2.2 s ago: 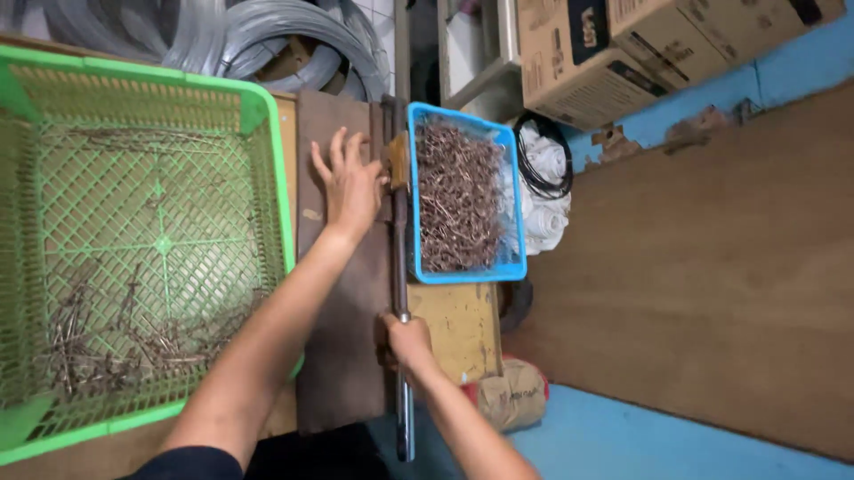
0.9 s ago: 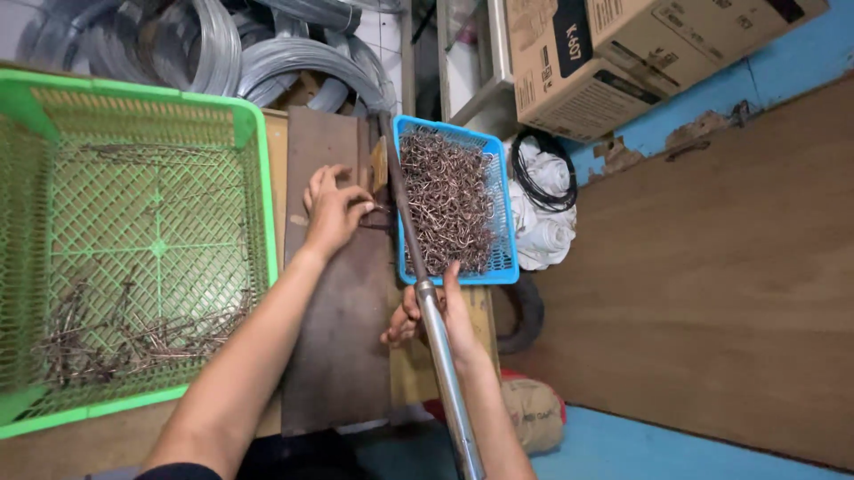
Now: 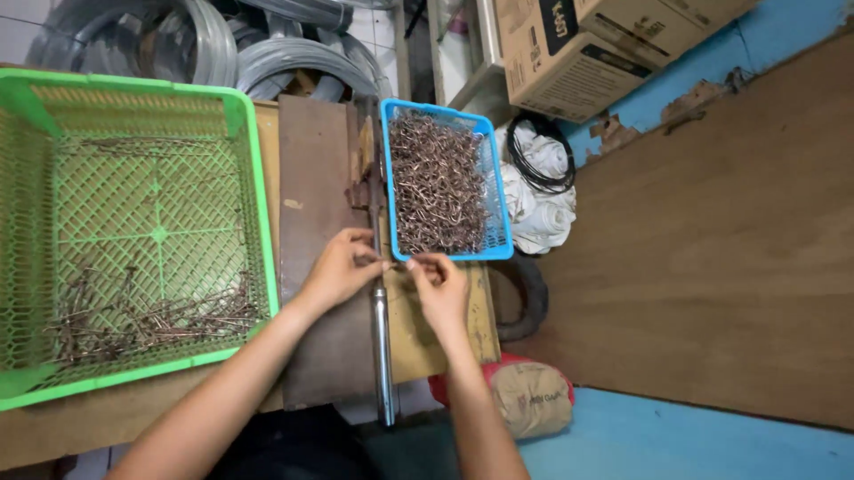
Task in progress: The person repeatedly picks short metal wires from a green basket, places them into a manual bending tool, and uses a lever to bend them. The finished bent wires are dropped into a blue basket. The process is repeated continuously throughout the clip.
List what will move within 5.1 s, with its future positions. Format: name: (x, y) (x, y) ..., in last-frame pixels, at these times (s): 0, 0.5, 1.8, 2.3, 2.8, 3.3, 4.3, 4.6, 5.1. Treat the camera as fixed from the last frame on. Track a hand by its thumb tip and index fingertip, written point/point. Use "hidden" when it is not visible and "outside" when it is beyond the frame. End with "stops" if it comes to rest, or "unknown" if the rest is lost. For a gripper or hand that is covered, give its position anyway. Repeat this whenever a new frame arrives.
short copper-colored wire: (398, 264) (447, 228) hidden hidden hidden hidden hidden hidden hidden
short copper-colored wire: hidden hidden hidden (125, 297) (248, 262) (328, 172) (363, 161) stops
left hand: (386, 270)/(381, 262) (375, 245)/(377, 235) (101, 346)/(106, 342) (103, 311)/(105, 301) (223, 279)/(223, 269) (310, 178)/(307, 177) (350, 164)/(341, 169) (347, 163)/(343, 162) (349, 164)/(346, 160)
right hand: (410, 268)/(415, 261) (447, 233)/(451, 231) (142, 327)/(142, 319) (158, 289)/(161, 282) (348, 262)/(354, 259) (408, 279)/(374, 293) (398, 273)/(384, 296) (377, 282)/(367, 292) (347, 263)/(357, 292)

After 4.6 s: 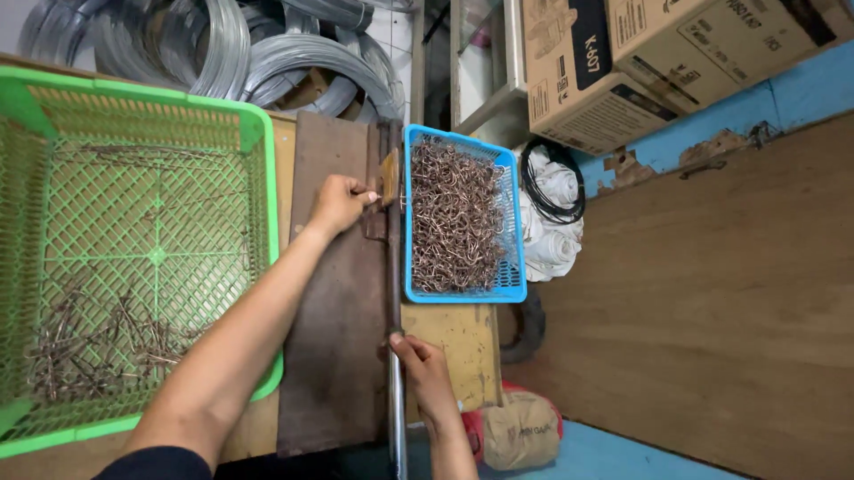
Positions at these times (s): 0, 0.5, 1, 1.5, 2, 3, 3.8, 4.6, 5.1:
short copper-colored wire: (386, 197) (384, 203) (379, 196) (378, 200) (380, 206) (368, 287) (430, 292) hidden hidden
left hand: (370, 199)/(365, 196) (373, 202)/(370, 197) (373, 193)/(364, 189) (370, 198)/(367, 189) (371, 208)/(367, 200) (357, 294)/(350, 285) (314, 322)/(319, 317) (94, 376)/(99, 362) (94, 370)/(95, 362)
right hand: (397, 341)/(385, 349) (367, 317)/(375, 351) (368, 328)/(371, 348) (362, 325)/(370, 345) (389, 319)/(381, 346) (386, 336)/(398, 331) (431, 298)/(429, 308) (155, 361)/(169, 353) (116, 345)/(115, 336)

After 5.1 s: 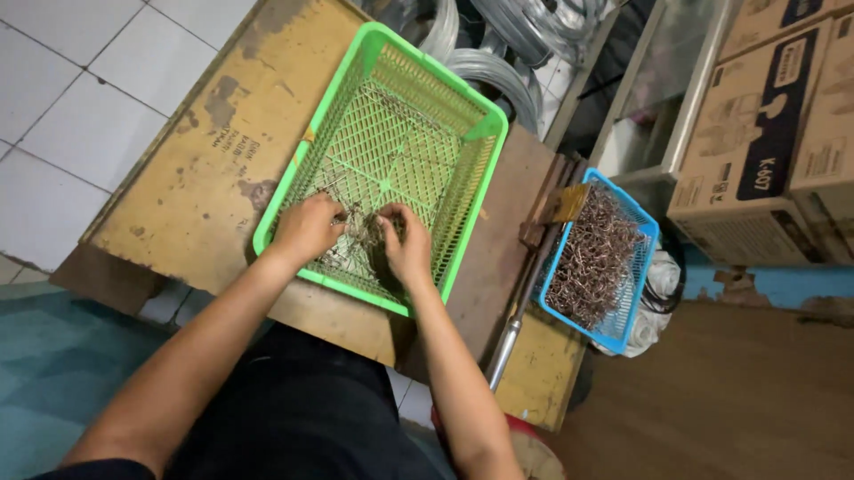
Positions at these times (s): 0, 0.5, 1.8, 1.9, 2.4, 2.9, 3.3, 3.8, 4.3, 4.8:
metal bending lever: (515, 320) (515, 320) (515, 320) (515, 320) (515, 320) (543, 322) (560, 324) (551, 320) stops
short copper-colored wire: hidden (376, 218) (481, 244) (489, 246) (527, 223) (540, 206) (539, 203) (549, 210) (546, 209) (539, 208)
left hand: (341, 227)/(339, 222) (369, 231)/(372, 215) (466, 240)/(469, 233) (475, 243)/(479, 235) (512, 218)/(509, 213) (528, 197)/(522, 195) (526, 195)/(518, 192) (539, 202)/(531, 200) (536, 205)/(533, 200) (529, 202)/(522, 196)
right hand: (380, 220)/(381, 214) (381, 216)/(389, 206) (490, 252)/(488, 251) (497, 254)/(495, 252) (543, 308)/(535, 311) (565, 334)/(527, 335) (586, 341)/(542, 338) (574, 332)/(533, 336) (529, 331)/(533, 338) (533, 331)/(538, 335)

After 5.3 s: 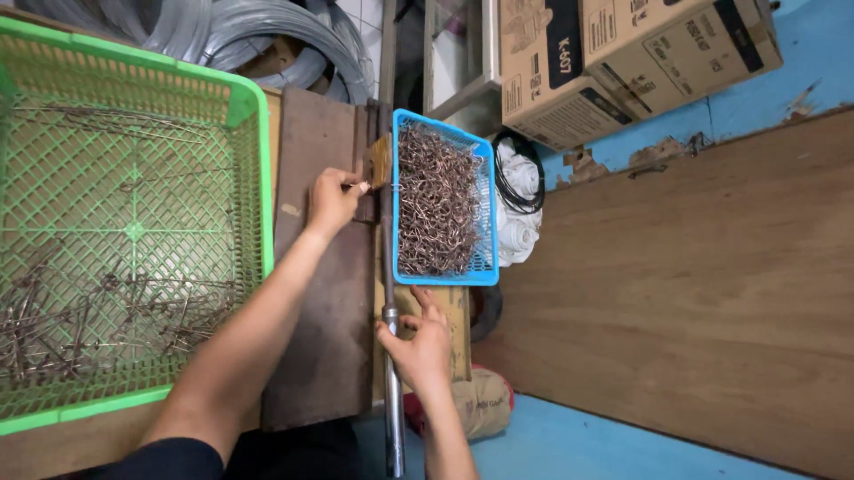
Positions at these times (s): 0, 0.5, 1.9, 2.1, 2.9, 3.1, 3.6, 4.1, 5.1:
metal bending lever: (390, 309) (382, 310) (385, 298) (385, 300) (386, 299) (410, 303) (422, 296) (378, 310) (376, 315)
short copper-colored wire: (378, 187) (377, 185) (379, 176) (381, 179) (380, 185) (380, 191) (376, 233) (368, 255) hidden
left hand: (363, 188)/(358, 184) (362, 187)/(359, 184) (374, 177)/(369, 164) (375, 177)/(371, 173) (374, 185)/(371, 180) (372, 192)/(371, 184) (362, 236)/(358, 232) (356, 261)/(351, 253) (274, 323)/(281, 317)
right hand: (378, 328)/(388, 326) (370, 326)/(379, 330) (361, 299)/(366, 316) (362, 299)/(368, 317) (383, 292)/(380, 310) (434, 270)/(397, 311) (447, 263)/(409, 303) (381, 301)/(388, 312) (375, 262)/(371, 263)

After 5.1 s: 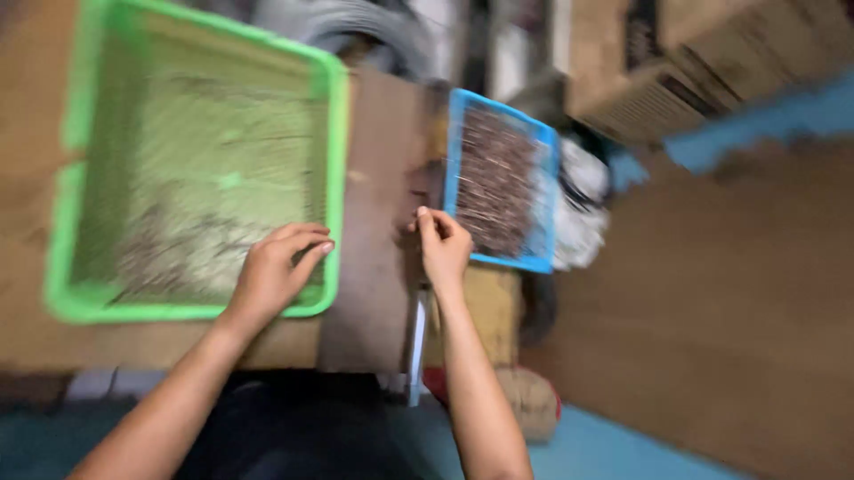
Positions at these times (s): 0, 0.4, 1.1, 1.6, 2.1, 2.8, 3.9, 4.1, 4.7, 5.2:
metal bending lever: (423, 291) (423, 291) (423, 291) (423, 291) (423, 291) (459, 261) (428, 264) (429, 260) (427, 266) (423, 267)
short copper-colored wire: hidden hidden hidden (272, 222) (353, 202) (416, 145) (438, 147) stops
left hand: (325, 251)/(332, 247) (183, 279)/(174, 269) (154, 253)/(148, 233) (242, 231)/(249, 220) (328, 206)/(327, 195) (398, 144)/(394, 142) (423, 144)/(422, 142) stops
right hand: (422, 215)/(417, 216) (218, 249)/(223, 237) (203, 254)/(213, 254) (298, 226)/(297, 209) (414, 231)/(419, 230) (485, 269)/(445, 284) (430, 266)/(419, 273) (431, 257)/(414, 272) (409, 259)/(411, 279) (406, 262)/(412, 277)

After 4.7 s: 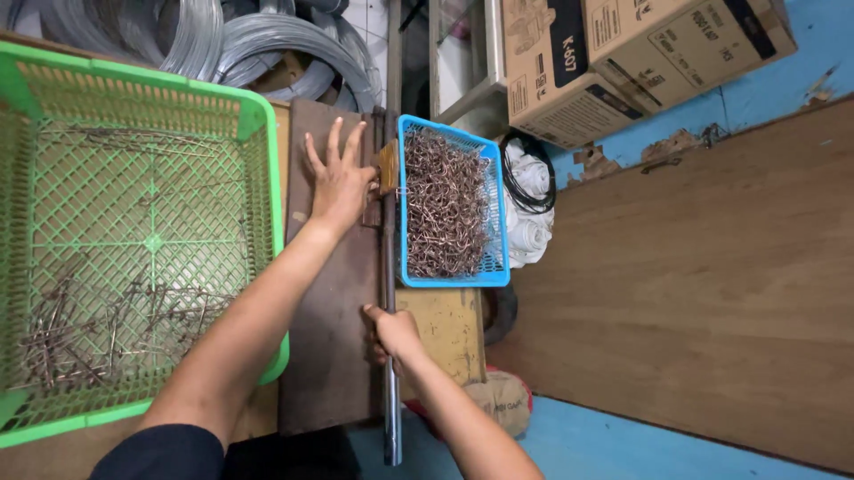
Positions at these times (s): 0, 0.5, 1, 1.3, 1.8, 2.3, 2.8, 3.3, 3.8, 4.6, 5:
metal bending lever: (390, 311) (386, 310) (385, 312) (384, 314) (396, 318) (422, 305) (402, 317) (385, 320) stops
short copper-colored wire: (383, 191) (378, 185) (378, 187) (377, 189) (377, 199) (377, 202) (364, 238) (381, 277) (478, 258) hidden hidden
left hand: (372, 178)/(370, 183) (371, 182)/(367, 181) (370, 186)/(366, 181) (370, 188)/(366, 183) (370, 199)/(368, 194) (368, 202)/(368, 198) (350, 243)/(347, 238) (361, 282)/(363, 275) (438, 270)/(445, 245) (94, 323)/(90, 306) (118, 317)/(111, 306)
right hand: (370, 307)/(375, 328) (367, 310)/(376, 322) (365, 312)/(374, 324) (360, 315)/(370, 328) (387, 296)/(383, 330) (436, 270)/(414, 318) (405, 283)/(389, 324) (407, 294)/(415, 291) (478, 265)/(485, 264) (162, 307)/(169, 299) (144, 307)/(141, 286)

